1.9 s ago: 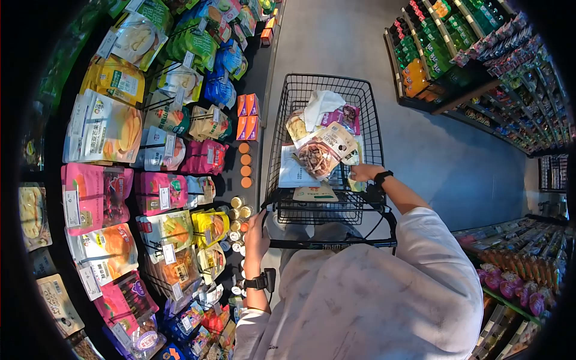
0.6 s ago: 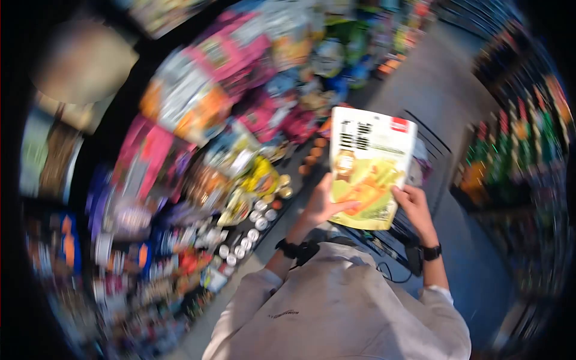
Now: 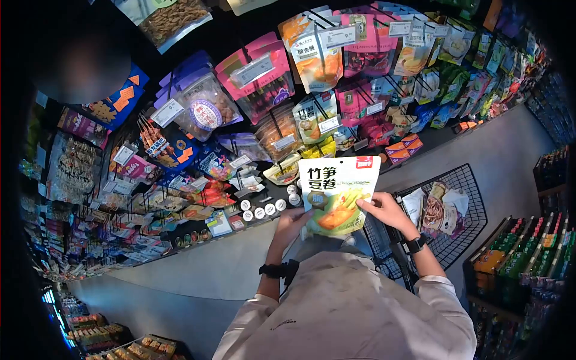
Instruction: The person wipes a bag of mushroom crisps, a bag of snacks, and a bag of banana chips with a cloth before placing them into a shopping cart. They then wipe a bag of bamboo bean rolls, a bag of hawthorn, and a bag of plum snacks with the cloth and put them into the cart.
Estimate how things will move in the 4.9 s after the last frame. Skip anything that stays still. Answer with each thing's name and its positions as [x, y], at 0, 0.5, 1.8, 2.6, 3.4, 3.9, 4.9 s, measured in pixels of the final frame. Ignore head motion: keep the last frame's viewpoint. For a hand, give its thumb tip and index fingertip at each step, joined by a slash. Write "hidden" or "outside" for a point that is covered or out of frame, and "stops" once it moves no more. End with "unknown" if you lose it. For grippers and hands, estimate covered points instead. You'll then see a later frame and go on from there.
yellow and white bamboo bean roll bag: [338, 196] [323, 182] [328, 149] [330, 148] [317, 121] stops
left hand: [312, 212]/[313, 215] [308, 189]/[309, 187] [316, 166]/[315, 160] [318, 163]/[313, 154] [290, 204]/[291, 202] [322, 215]/[324, 214] [390, 226]/[391, 207]
right hand: [360, 201]/[362, 204] [339, 175]/[342, 177] [344, 140]/[345, 143] [345, 139]/[348, 143] [365, 162]/[361, 161] [436, 233]/[432, 229] [430, 215]/[445, 226]

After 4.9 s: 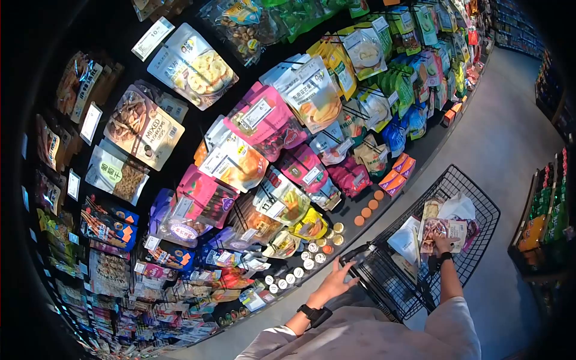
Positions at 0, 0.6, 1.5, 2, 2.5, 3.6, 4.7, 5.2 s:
beige mushroom crisps bag: [444, 236] [444, 234] [316, 207] [276, 193] [139, 162] [137, 148] [148, 136] [148, 136]
black wire shopping cart: [423, 245] [427, 246] [416, 251] [416, 251] [416, 251] [416, 251] [416, 251] [447, 242]
left hand: [357, 281]/[355, 262] [361, 274]/[356, 250] [321, 233]/[322, 220] [278, 266]/[258, 221] [142, 216]/[126, 194] [129, 206]/[119, 182] [345, 275]/[351, 243] [368, 289]/[370, 268]
right hand: [433, 237]/[456, 239] [453, 236]/[456, 235] [369, 262]/[378, 216] [300, 250]/[306, 191] [148, 193]/[137, 170] [135, 183]/[132, 168] [436, 228]/[434, 221] [462, 234]/[460, 237]

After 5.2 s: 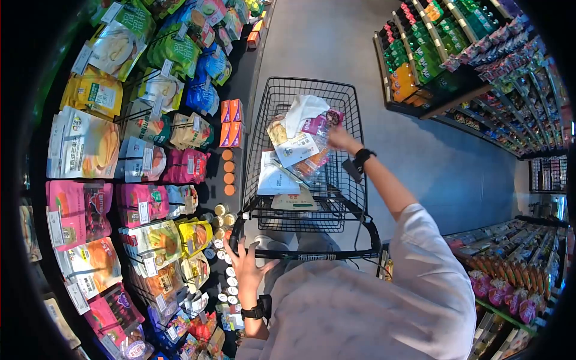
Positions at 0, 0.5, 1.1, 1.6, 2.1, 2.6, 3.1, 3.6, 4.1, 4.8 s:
clear bag of orange snacks: [314, 159] [313, 157] [309, 168] [280, 182] [301, 153] [298, 154] [287, 153] [198, 300] [191, 297] [186, 296]
black wire shopping cart: [308, 166] [300, 165] [304, 179] [301, 180] [302, 170] [304, 173] [306, 174] [304, 164] stops
left hand: [277, 262]/[259, 245] [279, 263]/[257, 246] [274, 262]/[251, 243] [247, 270]/[222, 250] [259, 271]/[244, 254] [261, 267]/[245, 255] [235, 286]/[221, 275] [206, 318]/[193, 308] [199, 312]/[187, 314] [196, 312]/[183, 314]
right hand: [325, 135]/[325, 138] [312, 167]/[311, 161] [338, 154]/[335, 157] [304, 166]/[307, 158] [306, 163]/[308, 155] [311, 162]/[314, 161] [304, 156]/[305, 146] [209, 308]/[208, 299] [195, 297]/[195, 288] [190, 296]/[189, 287]

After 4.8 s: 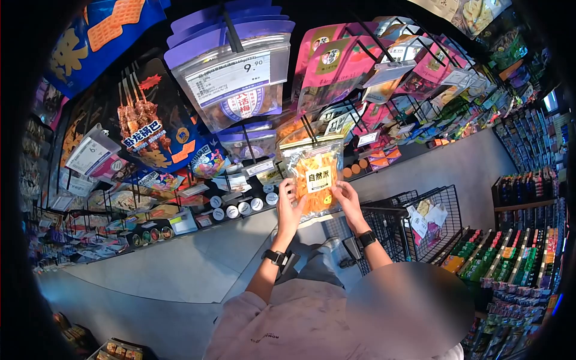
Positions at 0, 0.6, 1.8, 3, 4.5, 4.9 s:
clear bag of orange snacks: [316, 180] [312, 158] [305, 144] stops
black wire shopping cart: [409, 232] [409, 232] [411, 231] [424, 222] [440, 219] [437, 220]
left hand: [305, 198]/[291, 180] [311, 194]/[300, 168] [400, 252]/[405, 243] [426, 215]/[423, 211] [456, 214]/[457, 205] [510, 196]/[513, 185]
right hand: [334, 188]/[334, 183] [324, 174]/[328, 169] [457, 276]/[455, 273] [449, 233]/[443, 236] [465, 219]/[460, 220] [465, 220]/[460, 223]

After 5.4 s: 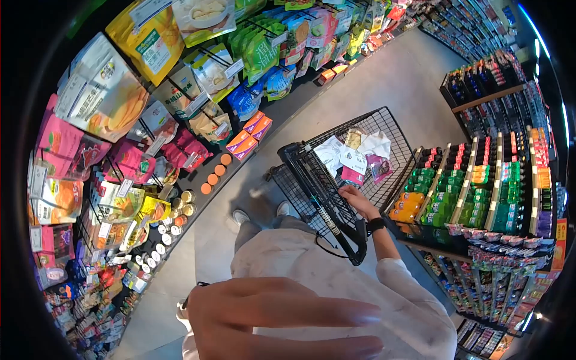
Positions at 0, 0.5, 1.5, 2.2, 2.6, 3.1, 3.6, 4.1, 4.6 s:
cream and green hawthorn bag: hidden hidden hidden hidden hidden [332, 190] [364, 184] [291, 177] [219, 190]
right hand: [340, 192]/[339, 191] [336, 194]/[336, 192] [335, 198]/[334, 199] [336, 200]/[334, 201] [337, 202]/[333, 202] [341, 201]/[340, 201] [388, 189]/[393, 184] [326, 175]/[326, 156] [217, 168]/[219, 167]

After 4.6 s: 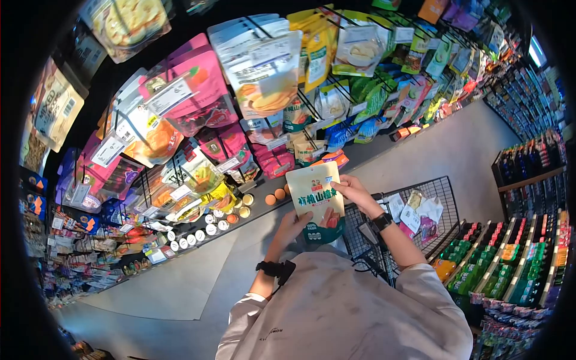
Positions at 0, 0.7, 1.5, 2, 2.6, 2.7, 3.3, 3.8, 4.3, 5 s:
cream and green hawthorn bag: [318, 203] [320, 155] [312, 131] [306, 117] stops
pink plum snack bag: [406, 229] [406, 229] [406, 229] [406, 229] [406, 229] [406, 229] [409, 233] [435, 223] [426, 223] [415, 227]
left hand: [311, 216]/[312, 210] [311, 168]/[309, 163] [290, 183]/[289, 180] [248, 253]/[250, 255] [310, 202]/[313, 202] [341, 198]/[340, 195] [388, 209]/[389, 195] [413, 227]/[413, 221] [395, 211]/[394, 207] [362, 215]/[357, 211]
right hand: [332, 184]/[330, 183] [333, 139]/[333, 140] [323, 115]/[323, 119] [379, 171]/[375, 167] [463, 232]/[461, 230] [464, 227]/[461, 227] [408, 233]/[407, 233] [440, 245]/[441, 242] [426, 229]/[421, 232] [406, 235]/[410, 245]

